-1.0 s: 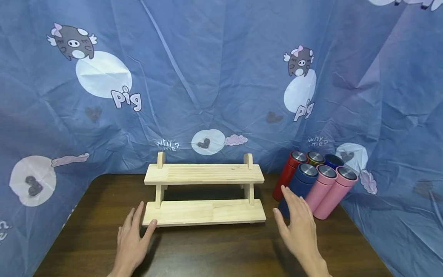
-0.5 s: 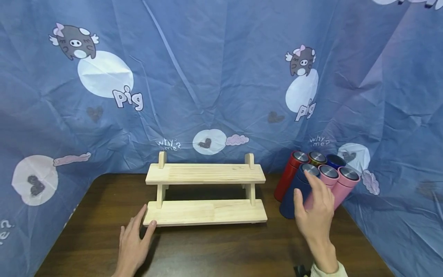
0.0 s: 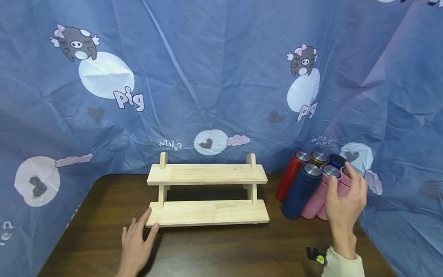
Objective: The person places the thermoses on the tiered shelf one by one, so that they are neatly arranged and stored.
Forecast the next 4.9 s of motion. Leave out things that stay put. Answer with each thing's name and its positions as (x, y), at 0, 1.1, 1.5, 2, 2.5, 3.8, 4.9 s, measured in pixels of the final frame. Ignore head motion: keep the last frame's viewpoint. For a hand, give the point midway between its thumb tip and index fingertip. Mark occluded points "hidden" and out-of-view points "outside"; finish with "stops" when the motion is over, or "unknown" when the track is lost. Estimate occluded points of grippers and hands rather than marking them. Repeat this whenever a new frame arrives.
pink thermos with steel lid: (339, 192) (339, 192) (339, 192) (338, 192) (338, 192) (345, 197) (362, 189)
right hand: (331, 168) (346, 177) (342, 179) (340, 180) (340, 181) (349, 183) (370, 176)

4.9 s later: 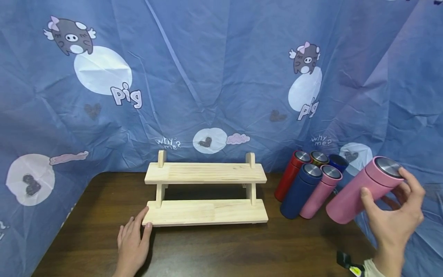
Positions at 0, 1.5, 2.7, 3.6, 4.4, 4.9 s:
pink thermos with steel lid: (364, 191) (292, 193) (242, 175) (214, 158) (192, 148) (184, 145)
right hand: (371, 177) (298, 178) (245, 159) (217, 140) (194, 129) (185, 127)

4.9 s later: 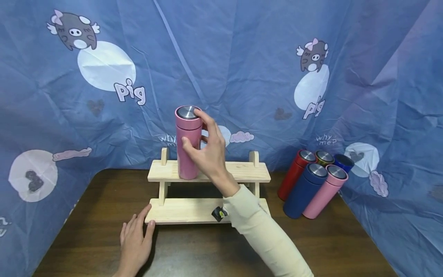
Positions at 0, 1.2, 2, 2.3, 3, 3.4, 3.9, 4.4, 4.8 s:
right hand: (190, 125) (183, 124) (186, 125) (190, 132) (204, 150) (218, 166) (241, 180) (263, 180) (282, 176)

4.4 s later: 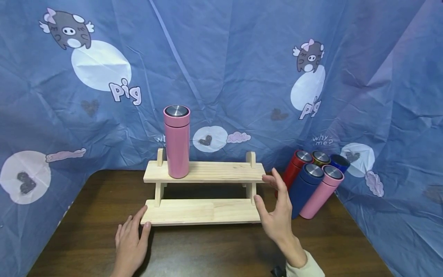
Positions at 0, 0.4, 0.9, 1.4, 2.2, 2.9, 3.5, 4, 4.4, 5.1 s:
right hand: (260, 181) (279, 177) (302, 172) (327, 170) (331, 175) (324, 177) (323, 178) (323, 178) (324, 179) (327, 180)

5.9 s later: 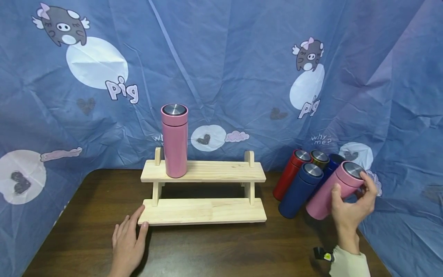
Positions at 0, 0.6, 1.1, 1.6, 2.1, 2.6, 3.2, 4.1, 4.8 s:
pink thermos with steel lid: (335, 191) (333, 192) (323, 192) (309, 193) (296, 188) (279, 177) (258, 163) (228, 151) (217, 145)
right hand: (342, 177) (343, 176) (333, 176) (318, 177) (303, 172) (286, 158) (264, 144) (231, 131) (221, 128)

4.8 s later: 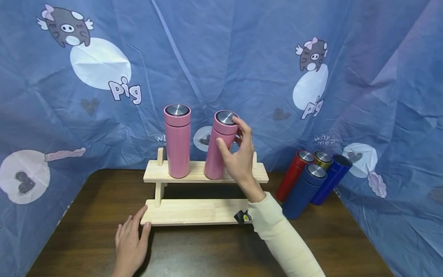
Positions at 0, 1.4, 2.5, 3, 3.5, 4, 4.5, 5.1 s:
right hand: (224, 128) (216, 124) (229, 136) (239, 148) (254, 159) (268, 166) (283, 171) (303, 173)

